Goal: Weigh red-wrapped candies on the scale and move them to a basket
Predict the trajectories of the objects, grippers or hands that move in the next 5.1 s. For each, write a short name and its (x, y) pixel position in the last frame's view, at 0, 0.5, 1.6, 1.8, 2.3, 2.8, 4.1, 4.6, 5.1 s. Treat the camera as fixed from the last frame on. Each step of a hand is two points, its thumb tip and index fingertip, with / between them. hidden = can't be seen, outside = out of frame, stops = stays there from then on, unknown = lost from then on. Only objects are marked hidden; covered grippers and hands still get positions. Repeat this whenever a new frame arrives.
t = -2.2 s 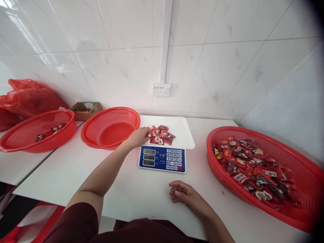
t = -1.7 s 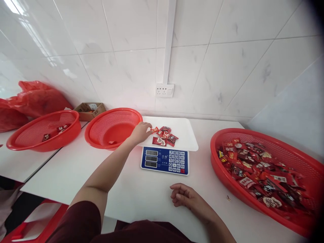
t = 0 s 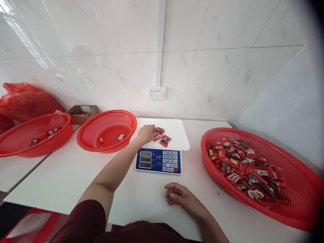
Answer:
dark brown and red candy: (153, 131) hidden (101, 131) stops
dark red candy: (159, 130) (159, 130) (163, 130) (153, 123) (115, 129) stops
red candy with black centre: (166, 140) (166, 140) (166, 140) (166, 140) (169, 140) hidden (111, 139) stops
left hand: (156, 132)/(155, 131) (142, 127)/(142, 126) (160, 131)/(165, 131) (148, 124)/(151, 124) (171, 142)/(170, 138) (131, 127)/(131, 125) (168, 182)/(170, 185) (168, 185)/(171, 187) (167, 185)/(169, 187)
right hand: (170, 194)/(165, 188) (169, 195)/(164, 190) (170, 195)/(167, 188) (171, 196)/(167, 189) (170, 193)/(166, 188) (170, 195)/(166, 189) (220, 160)/(214, 156) unknown

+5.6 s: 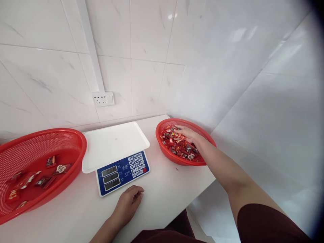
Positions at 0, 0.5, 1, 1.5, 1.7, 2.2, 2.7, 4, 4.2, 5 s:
red plastic basket: (38, 171) (38, 171) (38, 171) (38, 171) (38, 171) outside stops
red candy with dark grey centre: hidden (160, 123) (119, 142) stops
yellow candy with blue ends: hidden (162, 131) (126, 138) (129, 137) (129, 137) (128, 138) (124, 136) (124, 134) (123, 129) (125, 163)
small orange-red candy: hidden hidden hidden hidden hidden hidden (144, 136) (128, 142) stops
red candy with round white label: hidden hidden hidden hidden hidden hidden (140, 131) hidden hidden (138, 174)
left hand: (141, 194)/(145, 193) (140, 195)/(145, 194) (139, 198)/(145, 195) (125, 189)/(129, 183) (74, 178)/(72, 170) (51, 181)/(50, 175) (139, 204)/(148, 200) (136, 196)/(142, 193) (134, 191)/(139, 190) (120, 164)/(120, 172)
right hand: (172, 131)/(172, 125) (160, 127)/(158, 125) (123, 135)/(123, 131) (129, 137)/(128, 130) (129, 137)/(128, 133) (127, 136)/(125, 129) (139, 127)/(140, 126) (124, 137)/(126, 135) (125, 134)/(124, 131) (131, 163)/(132, 165)

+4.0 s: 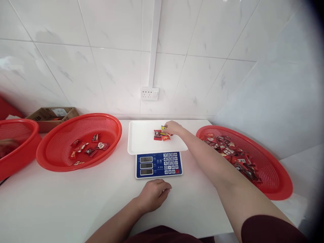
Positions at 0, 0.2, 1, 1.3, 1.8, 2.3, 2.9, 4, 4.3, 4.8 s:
yellow candy with blue ends: (164, 129) (166, 124) (171, 157) (176, 155) (172, 159) (172, 154) (176, 158) (174, 158) stops
left hand: (169, 191)/(175, 192) (169, 185)/(173, 187) (166, 156)/(162, 163) (169, 152)/(167, 159) (169, 160)/(168, 149) (172, 159)/(166, 150) (171, 156)/(168, 149) (170, 156)/(168, 151) stops
right hand: (162, 132)/(164, 130) (165, 129)/(165, 126) (175, 159)/(173, 161) (179, 155)/(179, 162) (174, 158)/(179, 164) (174, 159)/(175, 164) (177, 156)/(177, 162) (176, 155)/(177, 161) (175, 155)/(177, 162) (173, 156)/(177, 163)

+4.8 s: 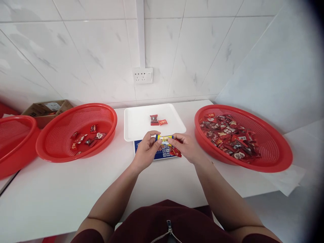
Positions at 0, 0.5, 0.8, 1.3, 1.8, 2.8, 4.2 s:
yellow candy with blue ends: (165, 139) (163, 142) (163, 141) (164, 144) (168, 130) stops
red candy with round white label: (176, 151) (175, 154) (174, 153) (177, 148) (176, 134) (166, 140) (152, 132)
left hand: (162, 140)/(160, 135) (162, 140)/(159, 139) (162, 141)/(159, 136) (160, 146)/(164, 142) (153, 136)/(150, 128) (163, 139)/(160, 135) (174, 150)/(171, 148)
right hand: (167, 139)/(172, 146) (165, 143)/(172, 149) (165, 144)/(169, 147) (171, 145)/(168, 141) (171, 125)/(170, 123) (175, 137)/(174, 140) (178, 153)/(177, 155)

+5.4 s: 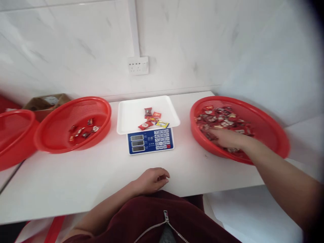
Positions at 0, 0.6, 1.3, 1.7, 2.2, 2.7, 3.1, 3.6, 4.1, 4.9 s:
red candy with white rectangular label: hidden hidden hidden (191, 143) (171, 137) (153, 115) stops
red candy with white floral pattern: hidden hidden hidden (179, 146) (149, 162) (147, 166) (164, 165) (166, 169) (125, 129) (140, 118)
left hand: (167, 181)/(172, 180) (168, 169)/(173, 170) (167, 170)/(171, 168) (175, 164)/(175, 149) (148, 158)/(149, 157) (148, 165)/(148, 165) (166, 165)/(165, 164) (164, 164)/(161, 175) (123, 132)/(127, 137) (138, 125)/(137, 122)
right hand: (209, 134)/(202, 129) (219, 120)/(217, 125) (214, 124)/(210, 119) (184, 146)/(181, 142) (166, 140)/(164, 128) (161, 150)/(156, 144) (164, 169)/(165, 175) (164, 171)/(168, 178) (170, 171)/(170, 176) (173, 173)/(170, 173)

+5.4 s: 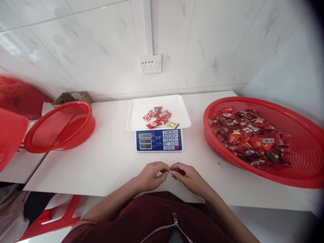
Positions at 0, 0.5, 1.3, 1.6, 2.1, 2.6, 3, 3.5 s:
red candy with round white label: (154, 124) (154, 124) (154, 124) (153, 124) (146, 119) (137, 108) (117, 119) (89, 135)
left hand: (166, 173)/(171, 175) (147, 132)/(149, 132) (148, 121)/(153, 119) (156, 124)/(160, 124) (148, 122)/(150, 115) (134, 112)/(139, 105) (116, 110)/(111, 103) (163, 114)/(166, 110)

